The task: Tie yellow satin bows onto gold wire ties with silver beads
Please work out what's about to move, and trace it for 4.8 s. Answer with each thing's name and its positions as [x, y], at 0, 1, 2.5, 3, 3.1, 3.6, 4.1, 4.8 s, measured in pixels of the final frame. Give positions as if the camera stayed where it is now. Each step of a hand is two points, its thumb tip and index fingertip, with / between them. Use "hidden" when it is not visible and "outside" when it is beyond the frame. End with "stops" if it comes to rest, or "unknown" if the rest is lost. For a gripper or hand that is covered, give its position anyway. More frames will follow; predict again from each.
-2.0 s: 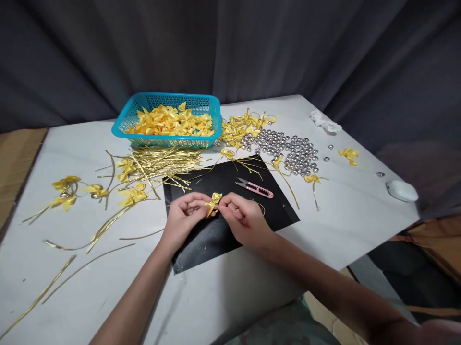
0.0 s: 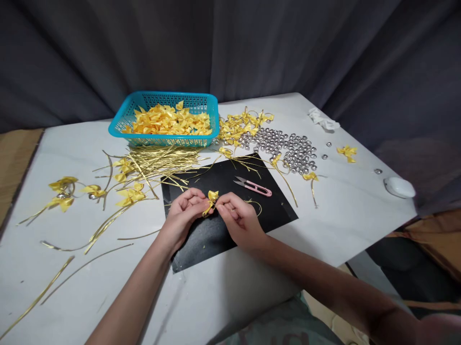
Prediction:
left hand: [211, 202]/[204, 199] [209, 203]/[189, 206] [210, 201]/[191, 206] stops

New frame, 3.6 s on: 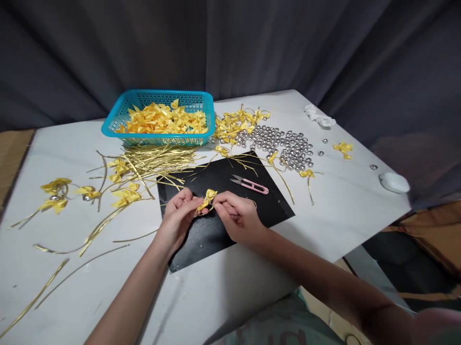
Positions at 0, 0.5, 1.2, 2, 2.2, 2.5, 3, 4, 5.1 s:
right hand: [216, 206]/[215, 212] [215, 206]/[214, 211] [213, 201]/[212, 206] [212, 202]/[212, 208] [212, 202]/[212, 207] [210, 201]/[211, 205] [209, 200]/[211, 202] [212, 200]/[214, 204] [215, 204]/[214, 210]

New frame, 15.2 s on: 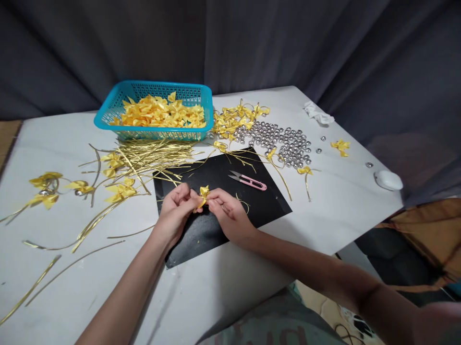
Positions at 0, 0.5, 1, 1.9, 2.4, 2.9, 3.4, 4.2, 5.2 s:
yellow satin bow: [204, 195] [201, 192] [204, 196] [201, 205] [199, 205] [200, 199] [202, 200] [203, 200] [208, 192]
yellow thread with needle: [246, 204] [209, 198] [244, 203] [220, 215] [218, 218] [211, 213] [208, 210] [209, 208] hidden
left hand: [206, 199]/[183, 202] [202, 194]/[180, 200] [204, 199]/[181, 203] [204, 203]/[184, 202] [203, 202]/[184, 201] [200, 199]/[181, 200] [202, 201]/[183, 200] [203, 197]/[187, 200] [206, 200]/[201, 194]
right hand: [207, 201]/[205, 206] [210, 205]/[207, 209] [210, 206]/[209, 212] [209, 211]/[200, 202] [206, 229]/[201, 202] [208, 214]/[204, 216] [205, 208]/[204, 212] [205, 206]/[202, 209] [207, 200]/[205, 202]

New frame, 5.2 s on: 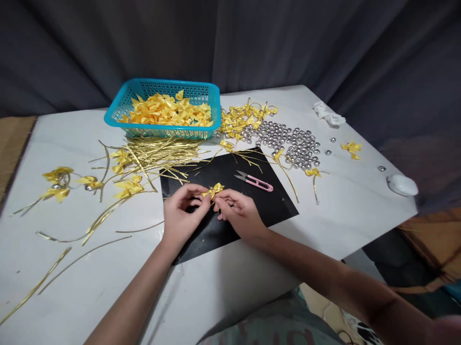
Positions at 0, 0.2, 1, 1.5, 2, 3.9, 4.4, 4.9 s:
yellow thread with needle: hidden hidden [225, 218] [227, 208] [229, 207] hidden hidden [280, 217]
left hand: [212, 199]/[208, 193] [210, 202]/[213, 195] [208, 198]/[210, 199] [207, 198]/[210, 199] [206, 197]/[210, 198] [207, 198]/[211, 203] [212, 200]/[213, 207] [206, 196]/[206, 197]
right hand: [214, 200]/[211, 201] [214, 200]/[212, 201] [214, 188]/[211, 184] [212, 174]/[213, 179] [216, 161]/[218, 168] unknown

